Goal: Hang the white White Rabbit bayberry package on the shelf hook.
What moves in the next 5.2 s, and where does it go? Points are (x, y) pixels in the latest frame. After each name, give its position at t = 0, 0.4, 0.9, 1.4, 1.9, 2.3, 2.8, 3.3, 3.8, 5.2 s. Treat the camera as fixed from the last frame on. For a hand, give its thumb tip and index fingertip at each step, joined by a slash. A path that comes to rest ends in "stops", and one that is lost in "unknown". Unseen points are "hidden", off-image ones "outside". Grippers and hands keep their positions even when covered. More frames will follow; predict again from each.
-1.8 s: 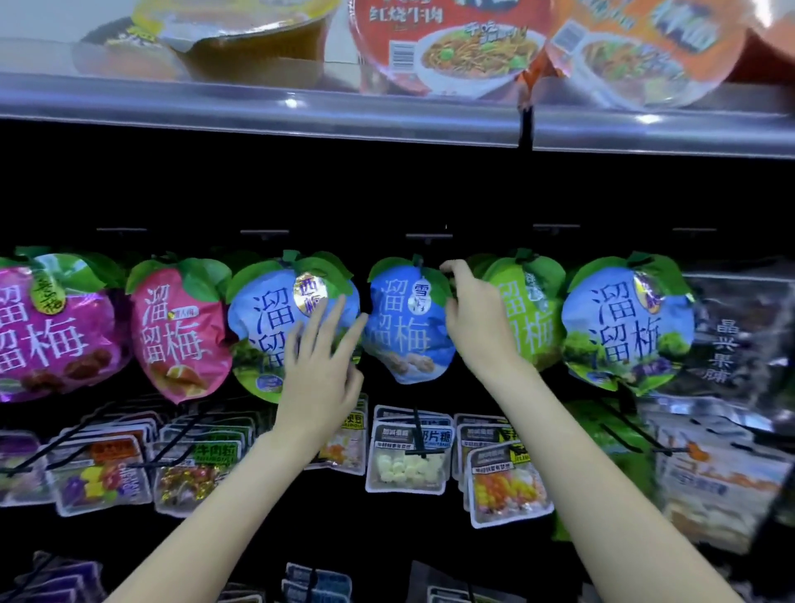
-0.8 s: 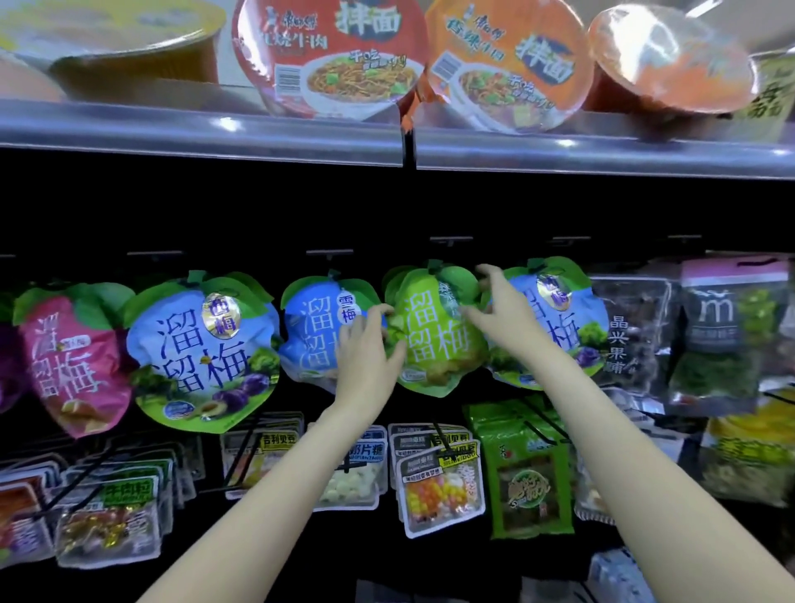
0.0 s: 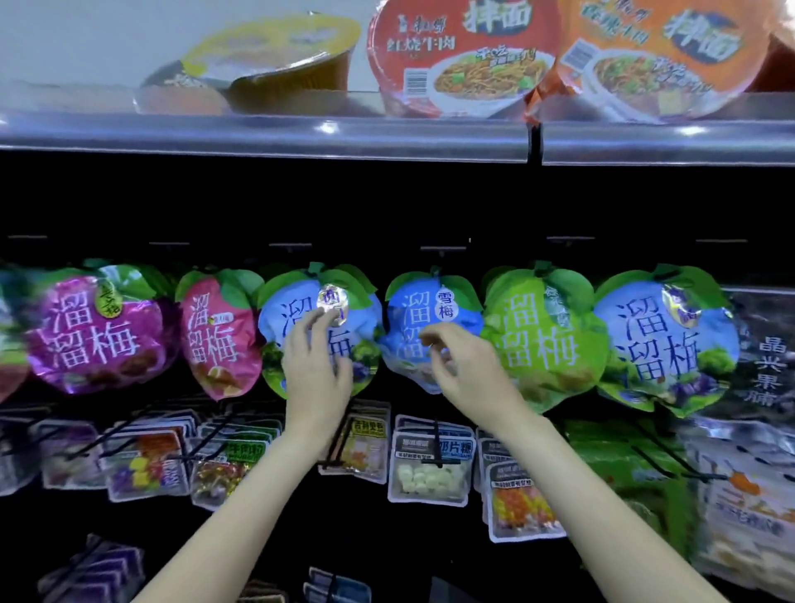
light blue prune pouch: (665, 338) (665, 338) (665, 338) (665, 338) (665, 338) (665, 338) (668, 342) (759, 327) (644, 384) (320, 332)
light blue prune pouch: (319, 333) (315, 338) (334, 339) (356, 324) (318, 336) (318, 336) (318, 336) (318, 336) (318, 336) hidden
left hand: (337, 354)/(336, 315) (270, 378)/(270, 325) (280, 395)/(285, 347) (283, 383)/(271, 330) (329, 389)/(343, 355) (429, 394)/(441, 358) (556, 409)/(564, 356) (565, 407)/(555, 363) (570, 354)/(529, 326) (322, 329)/(328, 308)
right hand: (430, 351)/(417, 335) (338, 340)/(358, 308) (359, 333)/(362, 304) (405, 297)/(383, 280) (494, 371)/(490, 345) (607, 400)/(636, 369) (678, 367)/(730, 348) outside/(792, 286) (689, 415)/(752, 363) (390, 342)/(383, 313)

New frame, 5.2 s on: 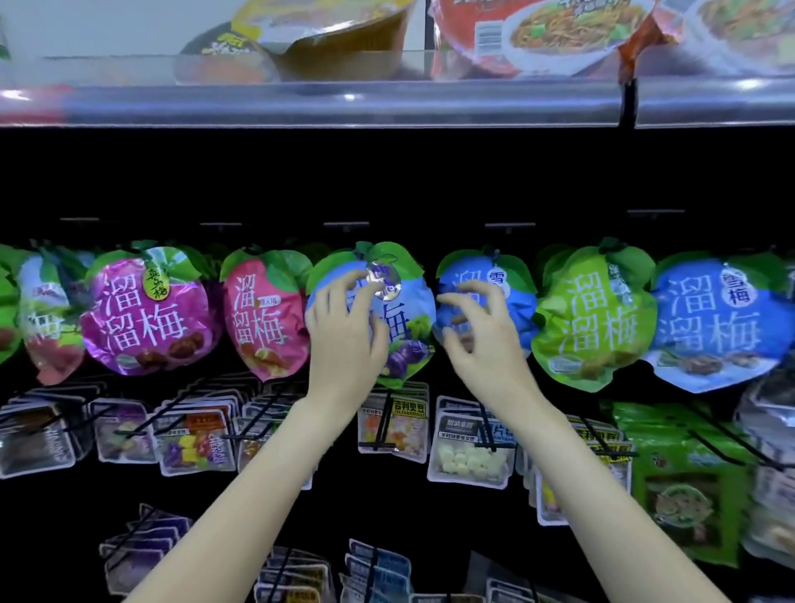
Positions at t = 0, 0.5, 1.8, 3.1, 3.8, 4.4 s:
light blue prune pouch: (370, 313) (354, 322) stops
dark blue snow plum pouch: (718, 321) (718, 321) (634, 345) (489, 315) (454, 318) (454, 318)
green tea plum pouch: hidden hidden (710, 293) (710, 293) (675, 309) outside
left hand: (375, 311)/(377, 288) (597, 331)/(603, 291) (513, 308)/(534, 287) (514, 326)/(527, 297) (614, 332)/(613, 299) (616, 328)/(612, 301)
right hand: (444, 324)/(436, 294) (778, 319)/outside (683, 300)/(697, 276) (745, 304)/(733, 274) (698, 272)/(709, 253) (794, 351)/outside

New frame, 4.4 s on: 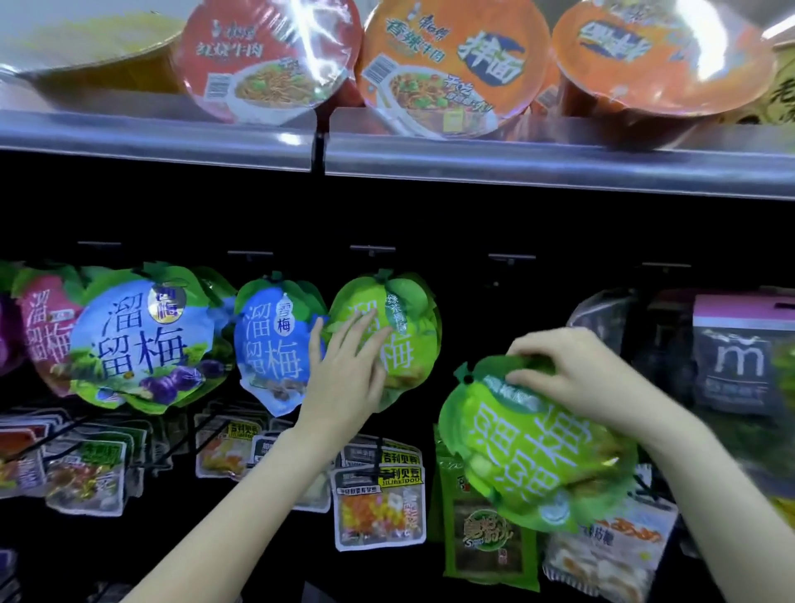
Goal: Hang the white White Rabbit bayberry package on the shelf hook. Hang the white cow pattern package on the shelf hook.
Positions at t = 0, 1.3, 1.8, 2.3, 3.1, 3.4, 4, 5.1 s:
green tea plum pouch: (537, 444) (394, 357) (393, 342) (380, 345) (387, 340) stops
left hand: (376, 354)/(387, 328) (349, 324)/(360, 296) (351, 311)/(367, 276) (370, 341)/(375, 304) (310, 566)/(326, 534) outside outside outside
right hand: (500, 378)/(505, 375) (404, 296)/(391, 270) (409, 277)/(387, 260) (407, 314)/(390, 275) (413, 507)/(405, 490) outside outside outside

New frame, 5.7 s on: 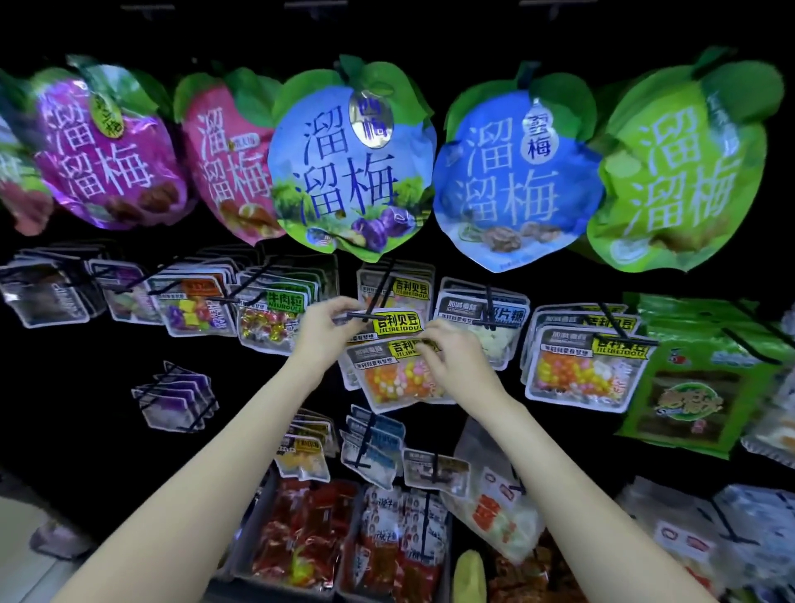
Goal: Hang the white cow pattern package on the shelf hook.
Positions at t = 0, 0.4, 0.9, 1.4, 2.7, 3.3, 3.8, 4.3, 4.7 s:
pair of jelly bean packs with yellow labels: (395, 364) (387, 358) (379, 335) (378, 357) (380, 336) (380, 336) (380, 336) hidden hidden
jelly bean pack with yellow label: (589, 368) (589, 368) (589, 368) (589, 368) (589, 368) (607, 395) (462, 415) (380, 356) (383, 357)
left hand: (364, 320)/(367, 312) (365, 314)/(372, 313) (357, 294)/(366, 291) (371, 324)/(377, 313) (466, 383)/(481, 377) (563, 361)/(571, 352) (447, 371)/(447, 377) (362, 321)/(364, 313) (362, 319)/(372, 310)
right hand: (418, 339)/(413, 336) (409, 339)/(411, 339) (408, 330)/(411, 333) (403, 314)/(403, 323) (617, 390)/(641, 364) (631, 378)/(653, 383) (471, 366)/(479, 374) (396, 315)/(415, 300) (401, 317)/(420, 305)

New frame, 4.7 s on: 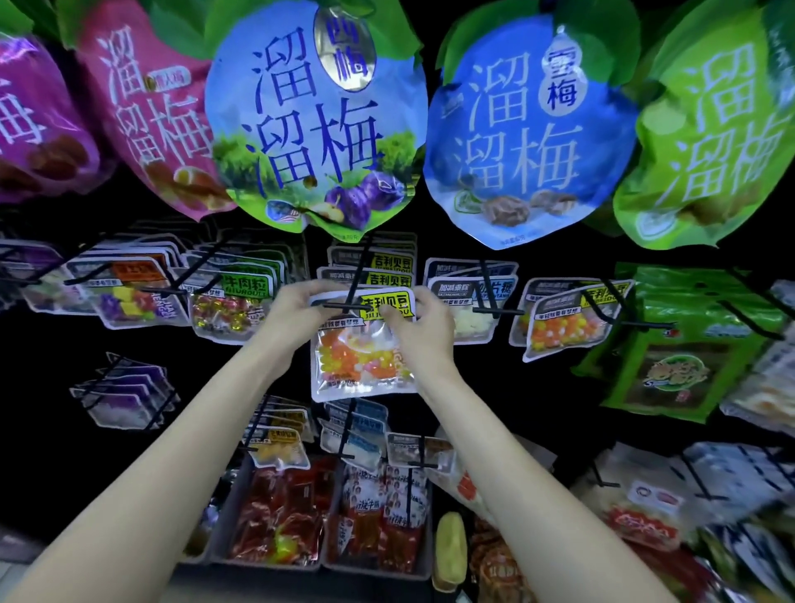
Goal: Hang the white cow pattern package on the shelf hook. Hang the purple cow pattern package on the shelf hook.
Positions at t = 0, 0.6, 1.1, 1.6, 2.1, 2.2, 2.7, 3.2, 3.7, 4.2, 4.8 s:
jelly bean pack with yellow label: (364, 344) (371, 314) (371, 314) (371, 314) hidden hidden hidden hidden hidden hidden hidden
jelly bean pack with yellow label: (574, 320) (574, 320) (573, 330) (512, 424) (363, 345) (361, 346) (359, 346) (362, 343) (363, 317) stops
left hand: (339, 304)/(350, 294) (407, 370)/(417, 353) (492, 360)/(509, 342) (478, 375)/(488, 375) (336, 304)/(342, 295) (338, 306)/(344, 296) (339, 304)/(350, 296) (347, 297)/(353, 288) (374, 414)/(380, 397) (398, 475)/(406, 443) (410, 505)/(422, 458)
right hand: (384, 300)/(403, 284) (545, 377)/(550, 349) (604, 316)/(596, 305) (507, 381)/(519, 386) (369, 296)/(383, 278) (371, 297)/(383, 281) (367, 306)/(375, 299) (377, 291)/(388, 277) (474, 405)/(458, 401) (500, 462)/(484, 432) (515, 429)/(490, 408)

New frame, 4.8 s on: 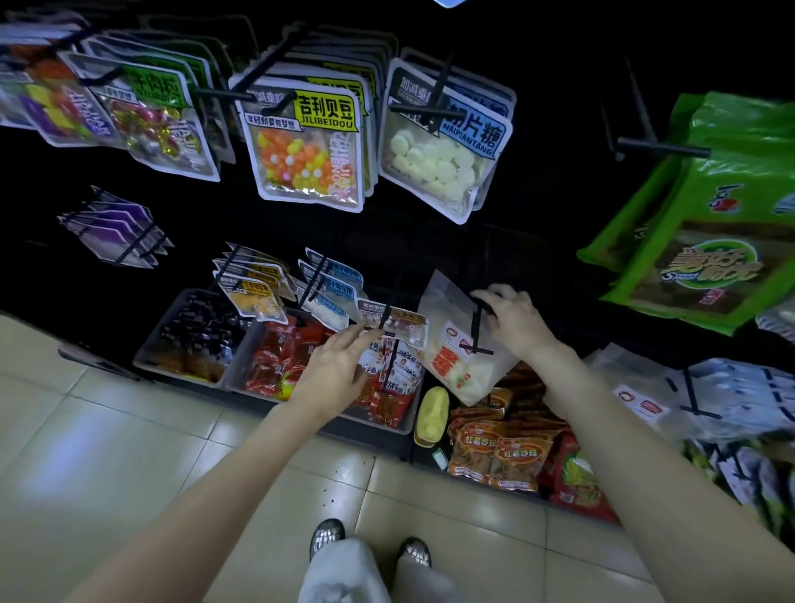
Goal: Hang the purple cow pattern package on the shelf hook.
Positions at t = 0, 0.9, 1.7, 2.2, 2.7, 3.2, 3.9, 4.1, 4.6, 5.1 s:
left hand: (358, 366)/(379, 325) (356, 354)/(374, 322) (179, 332)/(179, 292) outside outside outside outside outside outside outside
right hand: (492, 313)/(472, 288) (468, 296)/(451, 266) (312, 276)/(301, 251) outside outside outside outside outside outside outside

